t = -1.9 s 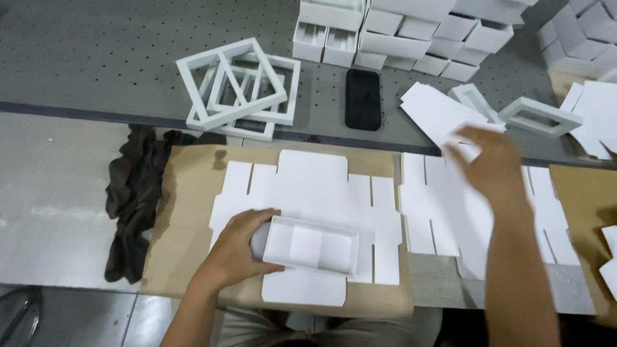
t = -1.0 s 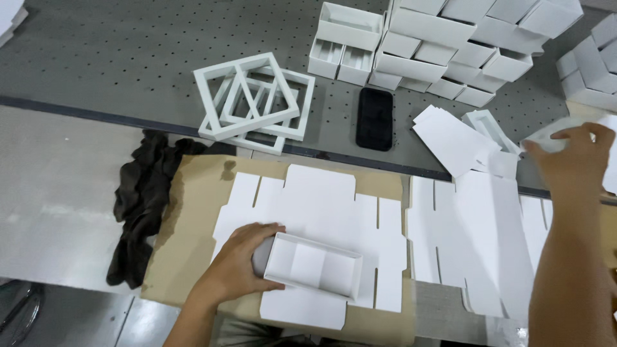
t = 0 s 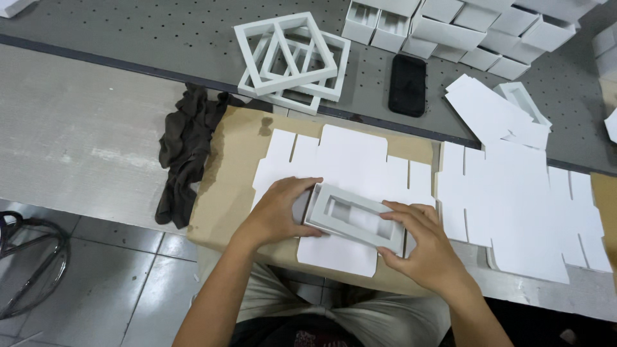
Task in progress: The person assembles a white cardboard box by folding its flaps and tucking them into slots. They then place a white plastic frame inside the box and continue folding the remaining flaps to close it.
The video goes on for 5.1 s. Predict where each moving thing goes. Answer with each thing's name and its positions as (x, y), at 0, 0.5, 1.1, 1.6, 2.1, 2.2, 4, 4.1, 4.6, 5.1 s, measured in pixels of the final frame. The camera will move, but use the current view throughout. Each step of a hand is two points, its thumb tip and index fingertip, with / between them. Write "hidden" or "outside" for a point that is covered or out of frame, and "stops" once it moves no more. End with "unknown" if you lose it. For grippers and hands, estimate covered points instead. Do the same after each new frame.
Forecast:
open white cardboard box: (353, 222) (354, 220) (351, 217) (354, 217) (352, 216) (351, 219) (384, 267) (388, 261) (372, 224) (355, 236)
narrow white frame insert: (356, 217) (355, 216) (352, 215) (353, 217) (351, 218) (352, 221) (386, 268) (389, 262) (373, 233) (357, 236)
left hand: (319, 238)/(322, 182) (324, 236)/(330, 185) (327, 234)/(330, 192) (325, 213)/(315, 205) (323, 216)/(314, 200) (319, 211)/(322, 193) (333, 229)/(348, 201) (333, 233)/(340, 208) (340, 238)/(317, 184) (325, 212)/(320, 220)
right hand: (379, 252)/(380, 218) (373, 246)/(372, 204) (375, 231)/(372, 218) (377, 230)/(373, 220) (375, 230)/(371, 211) (379, 241)/(379, 201) (404, 329)/(458, 322) (379, 308)/(464, 289) (421, 215)/(417, 192) (398, 227)/(401, 193)

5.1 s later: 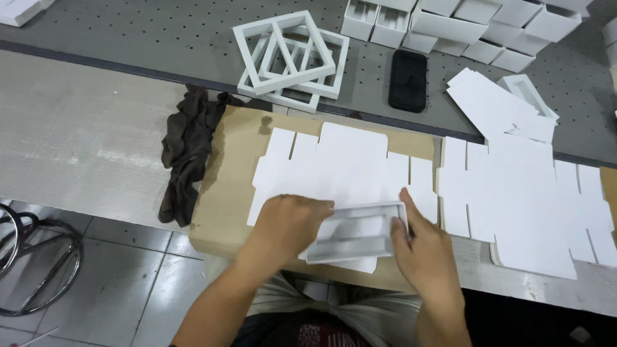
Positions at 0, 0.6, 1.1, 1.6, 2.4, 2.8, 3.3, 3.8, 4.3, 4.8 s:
open white cardboard box: (356, 232) (350, 228) (349, 227) (348, 230) (351, 222) (357, 215) (360, 210) (358, 68) (371, 11) (383, 8)
narrow white frame insert: (356, 232) (350, 230) (349, 230) (348, 232) (348, 224) (354, 217) (358, 214) (356, 72) (373, 9) (384, 7)
left hand: (325, 210)/(321, 217) (332, 204)/(332, 209) (337, 206)/(330, 214) (347, 207)/(333, 213) (348, 202)/(334, 209) (317, 196)/(312, 204) (350, 243)/(354, 182) (335, 92)/(338, 81) (350, 16)/(359, 16) (366, 13)/(370, 14)
right hand: (399, 223)/(402, 189) (362, 207)/(360, 204) (363, 208)/(359, 206) (367, 211)/(367, 212) (371, 205)/(371, 206) (376, 198)/(376, 199) (380, 192)/(380, 195) (408, 150)/(401, 141) (378, 176)/(378, 163) (374, 178)/(374, 170)

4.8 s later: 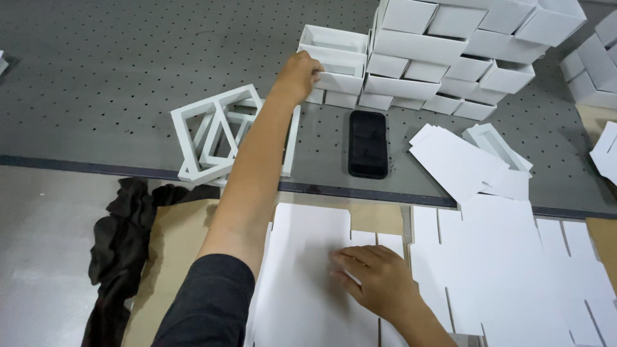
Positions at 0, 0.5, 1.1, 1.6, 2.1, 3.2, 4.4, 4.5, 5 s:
open white cardboard box: (332, 70) (334, 69) (321, 79) stops
left hand: (316, 74)/(321, 75) (319, 81)/(326, 61) outside/(305, 335) outside outside/(282, 345) (270, 329)/(280, 316) (302, 299)/(312, 267) (305, 298)/(313, 265) (316, 292)/(323, 261)
right hand: (334, 269)/(333, 259) (339, 269)/(339, 257) (431, 266)/(442, 241) outside outside (323, 334)/(325, 311) (319, 300)/(322, 268) (322, 299)/(324, 268) (324, 305)/(328, 274)

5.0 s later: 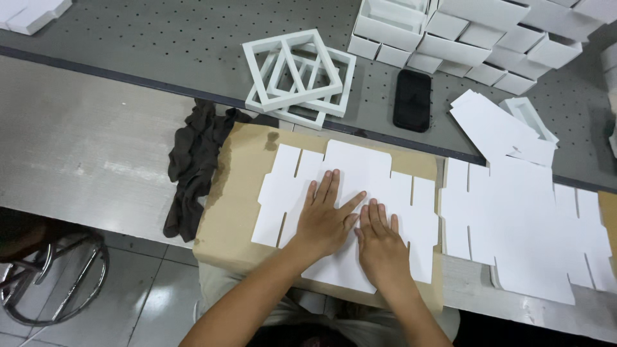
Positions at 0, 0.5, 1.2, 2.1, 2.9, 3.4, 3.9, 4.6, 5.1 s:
flat white cardboard box blank: (349, 210) (347, 210) (348, 209) (348, 208) (357, 207) (357, 203) stops
left hand: (357, 215)/(364, 192) (360, 216)/(368, 193) (329, 204)/(326, 164) (315, 267)/(327, 254) (334, 262)/(341, 255) (333, 256)/(350, 249) (346, 261)/(343, 236) (345, 251)/(365, 237) (352, 215)/(366, 195)
right hand: (359, 231)/(365, 206) (362, 232)/(367, 205) (363, 226)/(358, 206) (361, 278)/(358, 251) (412, 230)/(432, 209) (368, 262)/(366, 243) (364, 261)/(368, 242) (368, 257)/(371, 244) (368, 220)/(376, 205)

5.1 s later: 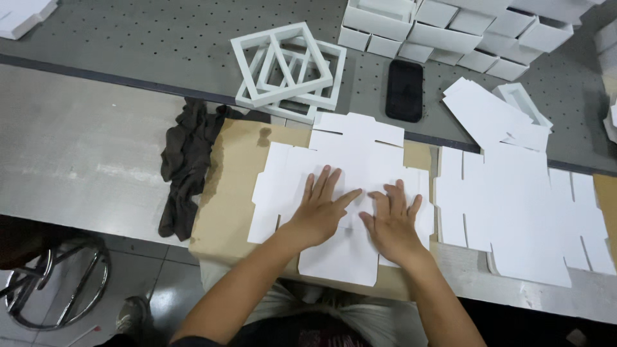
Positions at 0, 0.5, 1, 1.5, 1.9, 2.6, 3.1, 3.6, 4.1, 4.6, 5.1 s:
flat white cardboard box blank: (349, 194) (349, 193) (348, 194) (364, 214) (340, 205) (342, 200) stops
left hand: (346, 208)/(359, 188) (355, 214)/(363, 192) (356, 218)/(364, 193) (277, 225)/(266, 167) (315, 243)/(322, 239) (304, 242)/(325, 228) (315, 232)/(325, 222) (321, 234)/(328, 221) (317, 228)/(323, 223) stops
right hand: (362, 213)/(370, 198) (355, 218)/(368, 190) (355, 221)/(366, 190) (447, 246)/(433, 254) (382, 269)/(376, 264) (369, 247)/(356, 238) (363, 237)/(355, 227) (356, 240)/(357, 219) (362, 233)/(358, 220) (370, 245)/(369, 212) (379, 231)/(370, 220)

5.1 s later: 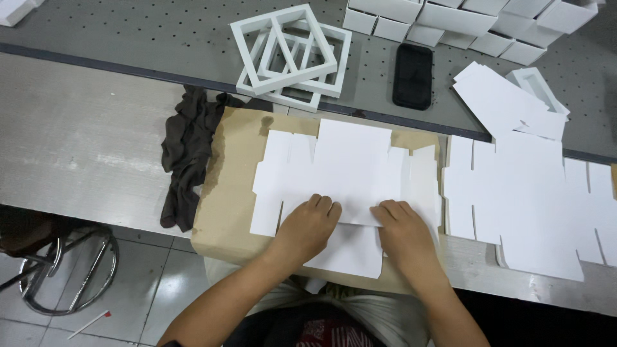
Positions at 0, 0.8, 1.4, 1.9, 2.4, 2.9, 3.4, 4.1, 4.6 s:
flat white cardboard box blank: (347, 188) (349, 187) (347, 189) (347, 190) (346, 189) (346, 189) (348, 189) (331, 191) (361, 188)
left hand: (321, 220)/(328, 213) (327, 195)/(344, 177) (350, 193)/(357, 175) (356, 194)/(362, 172) (360, 196)/(364, 172) (360, 196)/(364, 172) (307, 177)/(302, 137) (264, 215)/(261, 205) (331, 239)/(337, 239)
right hand: (384, 222)/(375, 211) (377, 204)/(382, 187) (365, 204)/(365, 197) (352, 212)/(357, 192) (359, 212)/(363, 191) (360, 210)/(363, 189) (365, 205)/(363, 191) (369, 213)/(375, 219) (357, 248)/(341, 242)

